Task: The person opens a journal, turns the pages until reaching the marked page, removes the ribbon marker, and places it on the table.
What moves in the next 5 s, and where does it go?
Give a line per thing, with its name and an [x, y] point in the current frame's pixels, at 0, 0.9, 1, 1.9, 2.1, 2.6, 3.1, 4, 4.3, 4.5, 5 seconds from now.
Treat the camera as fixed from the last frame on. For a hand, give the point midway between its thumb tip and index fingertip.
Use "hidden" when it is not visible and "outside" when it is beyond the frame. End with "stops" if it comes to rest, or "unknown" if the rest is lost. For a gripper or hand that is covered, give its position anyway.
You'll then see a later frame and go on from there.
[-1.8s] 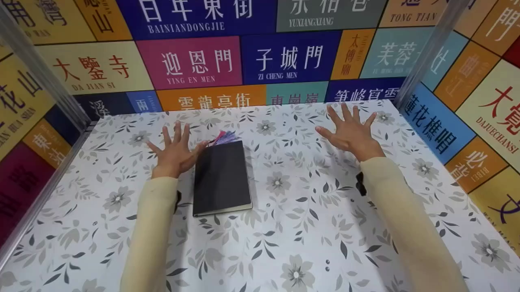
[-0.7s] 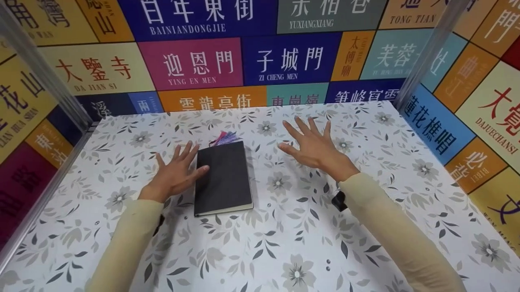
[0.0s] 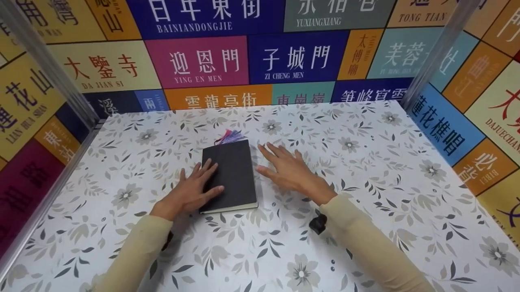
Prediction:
black hardcover journal: [228, 177] [229, 178] [229, 178] [228, 175] [228, 175] [227, 176] [220, 177] [202, 178] stops
left hand: [225, 171] [232, 177] [232, 177] [242, 168] [240, 165] [221, 160] [193, 153] [169, 178] [187, 185] [197, 185] [212, 184]
right hand: [263, 153] [254, 171] [254, 169] [251, 158] [247, 158] [245, 178] [248, 188] stops

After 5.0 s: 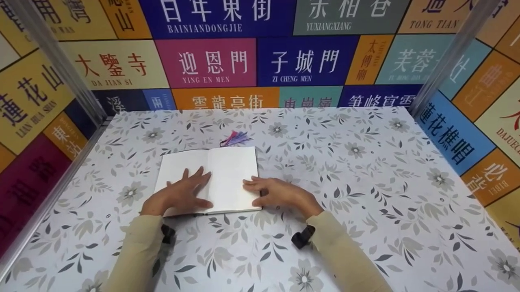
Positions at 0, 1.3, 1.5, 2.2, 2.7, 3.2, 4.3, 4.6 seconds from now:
right hand: [254, 191] [247, 196] [247, 197] [251, 195] [254, 194] [257, 180] [250, 166] [245, 164]

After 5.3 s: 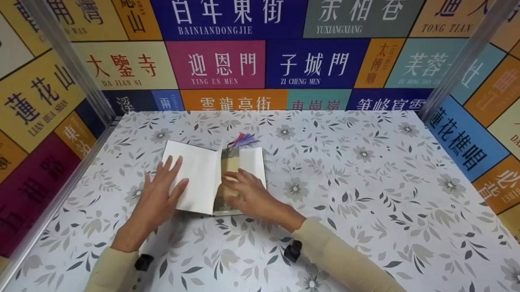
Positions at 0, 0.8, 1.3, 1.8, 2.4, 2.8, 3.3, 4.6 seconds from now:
cream bookmark with brown tassel: [230, 174] [230, 174] [230, 174] [230, 174] [230, 174] [227, 179] [227, 179] [245, 169]
left hand: [191, 166] [186, 164] [207, 181] [214, 186] stops
right hand: [229, 184] [218, 200] [220, 201] [220, 202] [221, 191] [235, 168] [241, 170] [259, 157]

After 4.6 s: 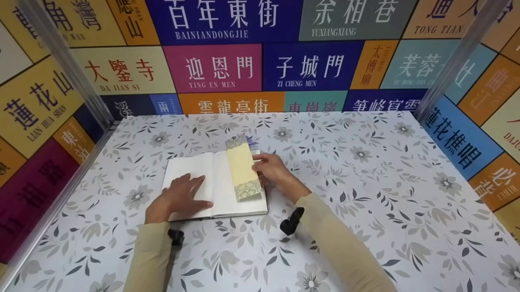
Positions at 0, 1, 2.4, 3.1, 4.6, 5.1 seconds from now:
cream bookmark with brown tassel: [243, 170] [289, 142] [285, 172] stops
right hand: [257, 159] [304, 139] [297, 174] [297, 167] [249, 202] [257, 189]

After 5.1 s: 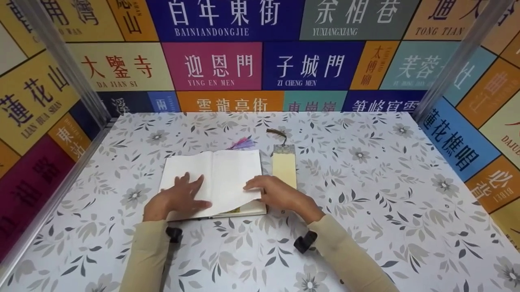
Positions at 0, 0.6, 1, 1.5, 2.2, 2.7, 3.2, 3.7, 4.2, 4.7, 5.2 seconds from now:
right hand: [256, 189] [263, 162] [261, 162] [256, 161] [227, 168] [222, 191] [221, 189] [221, 190] [224, 189] [225, 190] [236, 179]

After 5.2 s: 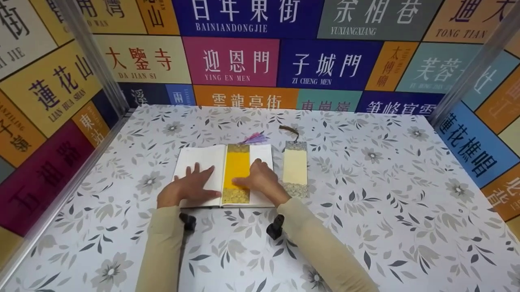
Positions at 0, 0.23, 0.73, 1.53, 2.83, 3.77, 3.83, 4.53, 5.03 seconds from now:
yellow bookmark with blue tassel: [236, 173] [237, 173] [237, 176] [234, 158] [317, 132] [326, 164] [326, 165] [323, 169] [323, 169]
right hand: [247, 172] [246, 174] [248, 176] [247, 152] [333, 126] [341, 159] [340, 161] [337, 166] [335, 163]

